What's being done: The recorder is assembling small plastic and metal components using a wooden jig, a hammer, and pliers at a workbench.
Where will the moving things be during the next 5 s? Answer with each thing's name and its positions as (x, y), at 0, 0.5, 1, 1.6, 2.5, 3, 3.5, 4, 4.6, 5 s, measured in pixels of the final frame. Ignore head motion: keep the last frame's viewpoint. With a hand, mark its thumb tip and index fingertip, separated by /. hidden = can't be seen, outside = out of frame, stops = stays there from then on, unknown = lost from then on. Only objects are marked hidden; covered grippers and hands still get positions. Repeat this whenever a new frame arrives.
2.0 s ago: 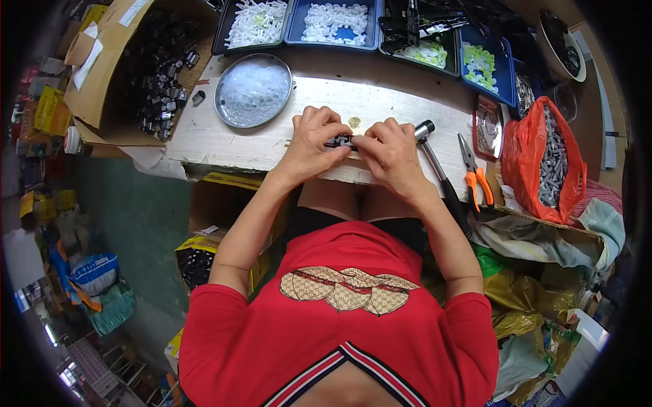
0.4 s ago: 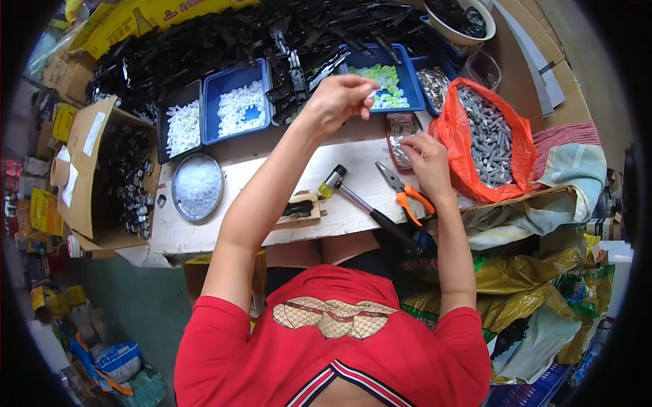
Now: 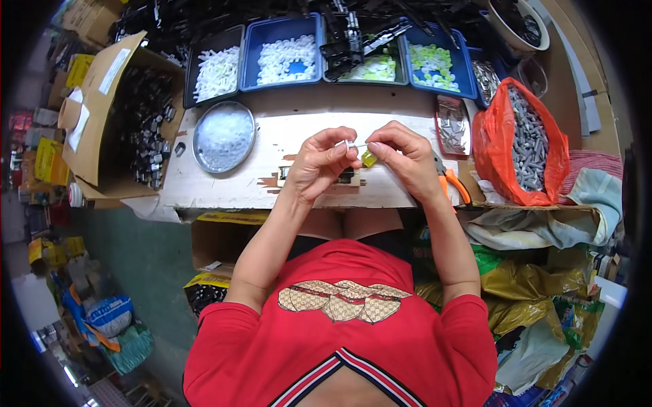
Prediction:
small white plastic wheel: (348, 147) (326, 157) (327, 168) (306, 170) hidden hidden hidden hidden hidden hidden
thin metal pin: (361, 144) (337, 153) (332, 164) (317, 169) hidden hidden hidden hidden hidden hidden
small white plastic rod: hidden hidden hidden hidden hidden hidden hidden hidden (204, 100) (216, 112)
left hand: (341, 145)/(350, 132) (318, 159)/(322, 150) (323, 172)/(325, 163) (309, 172)/(305, 165) (314, 179)/(311, 176) (316, 178)/(312, 171) (319, 179)/(318, 170) (237, 81)/(227, 84) (198, 89)/(202, 90) (230, 154)/(230, 148)
right hand: (373, 147)/(371, 143) (348, 152)/(346, 152) (338, 162)/(333, 160) (335, 172)/(334, 167) (328, 178)/(329, 175) (364, 152)/(364, 147) (525, 151)/(532, 141) (521, 150)/(524, 145) (546, 138)/(544, 131) (504, 129)/(504, 116)

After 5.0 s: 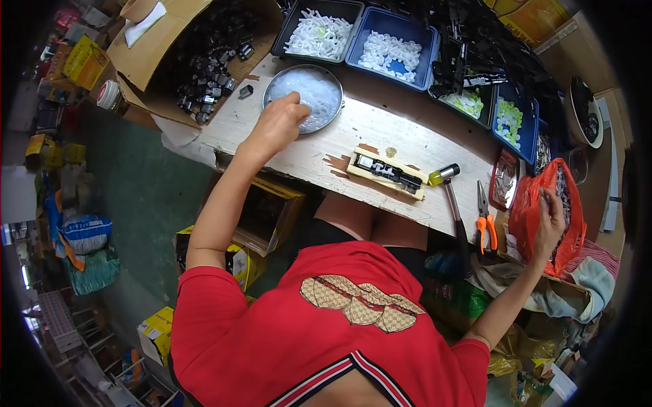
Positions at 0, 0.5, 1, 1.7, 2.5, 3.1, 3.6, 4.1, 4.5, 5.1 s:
gray plastic piece: hidden (520, 181) (405, 157) (388, 155) (413, 177) (407, 178) stops
small white plastic rod: (313, 70) (327, 96) (343, 124) (374, 148) (394, 172) (392, 171) (392, 173) (394, 173) hidden hidden
left hand: (303, 117)/(306, 111) (312, 119)/(314, 118) (340, 125)/(344, 117) (372, 147)/(375, 142) (384, 179)/(388, 163) (384, 178)/(388, 163) (384, 179)/(385, 170) stops
right hand: (544, 200)/(548, 189) (517, 188)/(521, 174) (417, 172)/(417, 160) (401, 169)/(400, 159) (419, 186)/(421, 176) (414, 185)/(415, 173) (413, 185)/(414, 173) (420, 195)/(412, 185) (453, 139)/(450, 132) (469, 78)/(469, 64)

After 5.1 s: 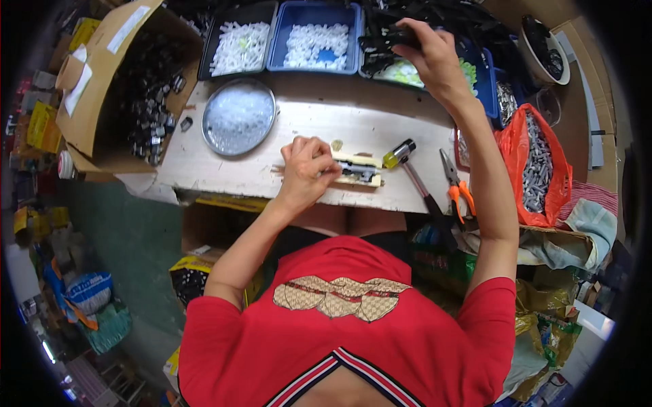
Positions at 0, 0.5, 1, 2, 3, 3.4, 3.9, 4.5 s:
hammer with yellow and black head: (422, 187) (422, 187) (422, 187) (420, 181) (402, 206) (380, 182) (409, 171) (423, 189)
black plastic housing: (350, 171) (350, 171) (350, 171) (349, 170) (346, 173) (337, 170) (337, 170) (343, 150)
black plastic cover: (397, 39) (332, 165) (315, 161) (345, 163) (344, 168) (336, 164) (336, 164) (341, 147)
left hand: (337, 174)/(336, 170) (307, 174)/(303, 159) (299, 169)/(297, 153) (308, 173)/(344, 166) (312, 165)/(343, 159) (312, 169)/(328, 125) (296, 173)/(281, 130) (330, 157)/(339, 132)
right hand: (403, 47)/(399, 32) (332, 178)/(337, 154) (316, 173)/(318, 153) (415, 176)/(418, 164) (380, 185)/(387, 180) (362, 165)/(366, 161) (397, 150)/(394, 146) (458, 200)/(467, 186)

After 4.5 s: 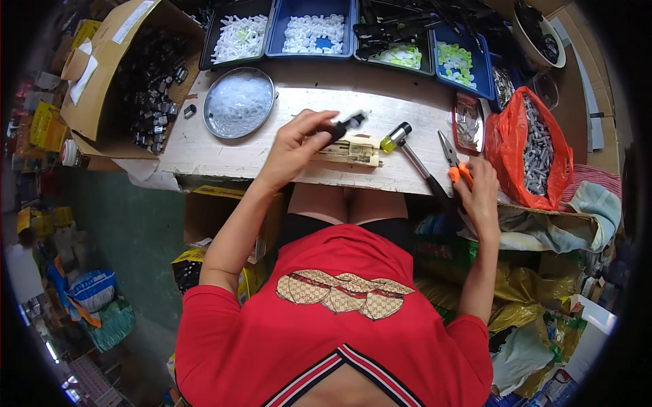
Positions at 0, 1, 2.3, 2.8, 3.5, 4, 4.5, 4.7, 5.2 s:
orange-handled pliers: (457, 169) (384, 178) (459, 178) (458, 175) (455, 169) stops
black plastic housing: (339, 129) (332, 153) (311, 182) hidden hidden hidden hidden hidden hidden
black plastic cover: (337, 127) (330, 152) (311, 181) hidden hidden hidden hidden hidden hidden
long black plastic strip: hidden hidden hidden hidden hidden (389, 10) (460, 43) (462, 49) (463, 50)
left hand: (327, 138)/(335, 114) (340, 157)/(339, 139) (318, 187)/(314, 171) (231, 216)/(217, 207) (189, 188)/(192, 186) (193, 178)/(196, 177) (194, 174)/(197, 172) (194, 174)/(197, 172) (189, 177)/(192, 175)
right hand: (458, 181)/(467, 168) (397, 204)/(390, 179) (457, 192)/(467, 181) (417, 108)/(418, 101) (394, 28)/(384, 23) outside outside (461, 16)/(458, 14) (415, 1)/outside

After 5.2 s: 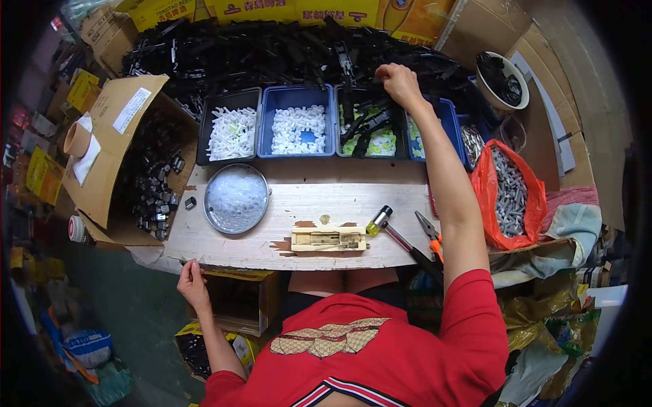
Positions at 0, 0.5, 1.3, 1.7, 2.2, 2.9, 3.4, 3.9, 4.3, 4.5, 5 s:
black plastic housing: hidden hidden hidden hidden (308, 199) (310, 241) (313, 243) (315, 242) (334, 242) stops
small black and chrome cap: hidden hidden hidden hidden (196, 203) (179, 238) (300, 239) stops
left hand: (193, 262)/(195, 260) (193, 265)/(195, 263) (198, 256)/(198, 253) (195, 254)/(195, 251) (202, 204)/(196, 196) (183, 235)/(179, 228) (296, 231)/(295, 226) (305, 232)/(304, 229) (306, 208)/(306, 206) (299, 155)/(297, 151) (288, 138)/(288, 130)
right hand: (386, 78)/(378, 75) (319, 80)/(326, 69) (385, 110)/(370, 99) (324, 79)/(310, 74) (332, 206)/(326, 188) (333, 249)/(315, 232) (329, 244)/(316, 228) (327, 243)/(317, 229) (369, 218)/(365, 208) (424, 186)/(421, 178) (450, 185)/(448, 181)

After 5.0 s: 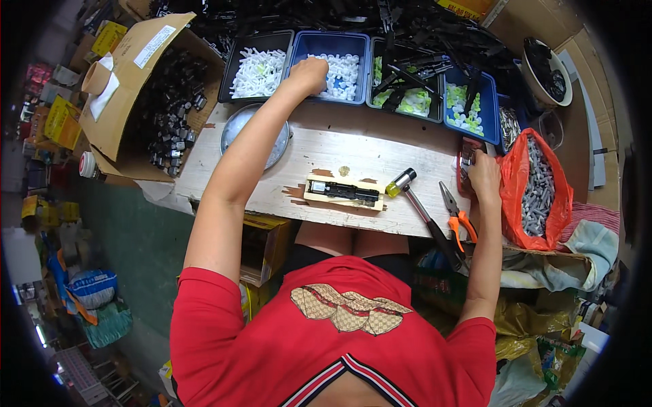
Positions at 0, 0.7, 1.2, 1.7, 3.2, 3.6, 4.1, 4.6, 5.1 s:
small white plastic gear: hidden (333, 83) (350, 185) (343, 186) hidden hidden hidden hidden hidden
thin metal pin: hidden hidden (358, 176) (347, 184) hidden hidden hidden hidden hidden
small green plastic wheel: hidden hidden hidden hidden hidden hidden hidden (400, 152) (361, 187)
thin metal pin: hidden hidden hidden hidden hidden hidden hidden (433, 161) (367, 183)
left hand: (317, 86)/(318, 77) (331, 85)/(333, 77) (350, 190)/(352, 166) (344, 191)/(345, 169) (331, 186)/(327, 177) (394, 128)/(394, 129) (410, 103)/(413, 101) (399, 157)/(404, 148) (357, 190)/(364, 180)
right hand: (479, 165)/(477, 160) (477, 158)/(473, 154) (365, 175)/(357, 169) (352, 185)/(348, 179) (370, 178)/(370, 174) (476, 163)/(473, 158) (476, 166)/(475, 160) (443, 163)/(439, 160) (372, 180)/(370, 179)

